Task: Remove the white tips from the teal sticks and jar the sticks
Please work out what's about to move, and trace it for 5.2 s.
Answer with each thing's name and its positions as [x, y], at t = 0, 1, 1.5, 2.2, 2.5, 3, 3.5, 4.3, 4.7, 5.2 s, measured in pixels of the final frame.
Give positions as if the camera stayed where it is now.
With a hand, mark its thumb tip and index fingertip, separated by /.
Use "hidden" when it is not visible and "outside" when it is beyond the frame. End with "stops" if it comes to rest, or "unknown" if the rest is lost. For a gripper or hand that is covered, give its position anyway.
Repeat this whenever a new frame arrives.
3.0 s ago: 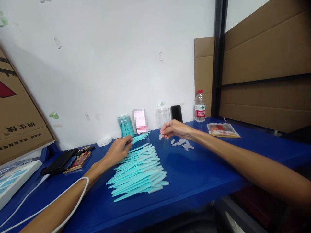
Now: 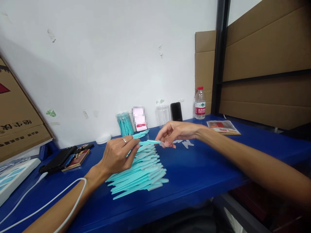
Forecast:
teal plastic stick: [147, 142] [148, 144] [148, 144] [149, 146] [149, 147] stops
left hand: [136, 147]/[139, 143] [137, 148]/[139, 144] [137, 148]/[140, 145] [139, 149]/[141, 145] [139, 150]/[141, 146] [139, 150]/[141, 146] [139, 150]/[141, 147] [139, 149]/[142, 146] [139, 149]/[142, 147] [142, 151]/[143, 148]
right hand: [167, 146]/[157, 144] [170, 147]/[162, 147] [169, 147]/[163, 145] [171, 150]/[164, 149] [170, 149]/[163, 149] [169, 149]/[163, 150] [169, 149]/[163, 149] [166, 141]/[165, 143] [164, 147]/[162, 148] [164, 149]/[166, 150]

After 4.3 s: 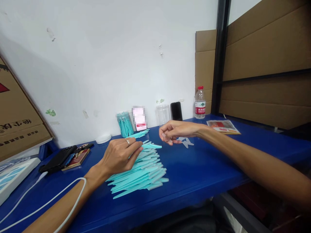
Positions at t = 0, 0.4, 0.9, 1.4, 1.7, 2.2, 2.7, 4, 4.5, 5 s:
left hand: [139, 149]/[142, 145] [139, 149]/[142, 146] [142, 150]/[143, 147] [140, 150]/[140, 147] [140, 149]/[141, 147] [140, 149]/[141, 147] [137, 147]/[138, 145] [138, 147]/[139, 145] [141, 150]/[142, 147] [147, 155]/[149, 152]
right hand: [166, 140]/[165, 142] [164, 146]/[162, 147] [164, 149]/[166, 150] [165, 144]/[168, 146] [165, 143]/[165, 148] [168, 140]/[168, 145] [177, 148]/[178, 151] [163, 148]/[156, 144] [164, 153]/[157, 148] [161, 156]/[154, 151]

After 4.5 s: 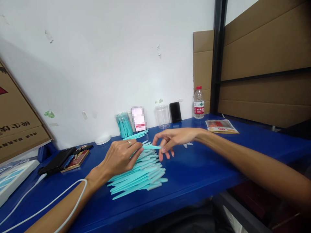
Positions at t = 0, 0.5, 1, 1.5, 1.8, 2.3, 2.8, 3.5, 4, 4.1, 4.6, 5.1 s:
left hand: [140, 150]/[141, 148] [147, 155]/[148, 153] [130, 140]/[130, 143] [135, 143]/[135, 144] [135, 144]/[138, 144] [128, 145]/[133, 140] [129, 142]/[130, 142] [128, 144]/[127, 144] [122, 143]/[123, 144] stops
right hand: [163, 153]/[156, 148] [160, 156]/[153, 152] [162, 126]/[161, 124] [168, 130]/[167, 131] [171, 139]/[168, 138] [172, 138]/[168, 139] [176, 139]/[172, 140] stops

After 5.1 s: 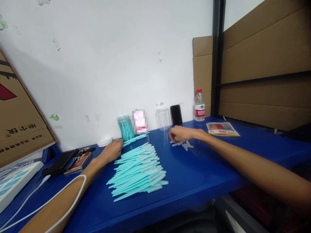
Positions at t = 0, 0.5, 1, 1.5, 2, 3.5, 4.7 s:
teal plastic stick: hidden hidden hidden [125, 130] [126, 127] [145, 137] [148, 140]
teal plastic stick: hidden hidden hidden [127, 134] [129, 132] [148, 141] [153, 143]
teal plastic stick: hidden hidden hidden [128, 137] [130, 136] [149, 146] [154, 150]
translucent white tip: hidden hidden hidden [170, 138] [166, 129] [159, 127] [156, 132]
left hand: [122, 145]/[122, 147] [121, 146]/[122, 147] [124, 142]/[123, 143] [124, 136]/[123, 138] [127, 135]/[124, 140] [142, 144]/[138, 148] [146, 148]/[141, 152]
right hand: [176, 141]/[175, 142] [177, 141]/[174, 142] [177, 141]/[175, 142] [173, 139]/[172, 139] [168, 129]/[165, 128] [160, 122]/[166, 125] [155, 131]/[162, 133]

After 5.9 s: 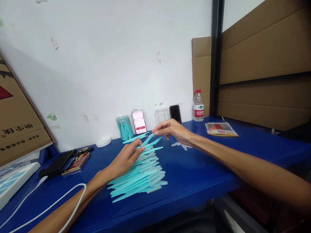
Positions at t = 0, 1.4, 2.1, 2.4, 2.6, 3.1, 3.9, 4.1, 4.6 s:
teal plastic stick: [146, 141] [143, 143] [138, 147] [136, 150] [136, 150] hidden hidden hidden hidden
teal plastic stick: [152, 144] [146, 146] [124, 125] [125, 127] [125, 127] [127, 129] [139, 137] [142, 138] [144, 140]
teal plastic stick: [152, 150] [145, 148] hidden hidden hidden hidden [139, 140] [143, 143] [144, 144]
translucent white tip: [152, 135] [153, 139] [150, 141] [147, 145] hidden hidden hidden hidden hidden
translucent white tip: [174, 144] [174, 144] [174, 144] [174, 144] [174, 144] [174, 144] [160, 131] [158, 132] [157, 133]
left hand: [145, 148]/[141, 152] [140, 145]/[137, 150] [121, 129]/[119, 132] [122, 130]/[121, 134] [123, 130]/[122, 134] [125, 131]/[124, 135] [135, 140]/[133, 144] [137, 142]/[136, 145] [138, 143]/[137, 147]
right hand: [156, 133]/[153, 133] [156, 138]/[157, 140] [155, 139]/[155, 141] [151, 147]/[151, 149] [151, 146]/[151, 149] [174, 138]/[172, 139] [161, 132]/[162, 133] [159, 131]/[160, 132] [160, 133]/[159, 130]

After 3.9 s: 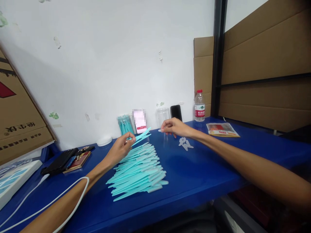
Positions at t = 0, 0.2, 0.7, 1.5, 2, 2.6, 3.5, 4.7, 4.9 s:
teal plastic stick: [140, 136] [143, 137] [145, 139] [147, 143] [145, 142] [142, 144] hidden hidden hidden
teal plastic stick: [140, 140] [144, 142] [145, 144] [147, 146] [142, 145] [129, 131] [130, 132] [134, 136] [134, 136]
translucent white tip: [161, 130] [160, 131] [159, 132] [156, 138] [154, 138] [153, 139] hidden hidden hidden
left hand: [137, 140]/[134, 143] [138, 141]/[137, 145] [139, 142]/[138, 146] [141, 143]/[140, 147] [139, 141]/[138, 146] [127, 131]/[126, 134] [128, 133]/[128, 135] [132, 135]/[130, 139] [133, 135]/[131, 139]
right hand: [162, 132]/[163, 132] [160, 130]/[161, 131] [161, 133]/[160, 130] [157, 139]/[156, 136] [157, 137]/[157, 139] [157, 136]/[157, 138] [165, 130]/[165, 132] [174, 137]/[166, 136] [173, 136]/[166, 134]

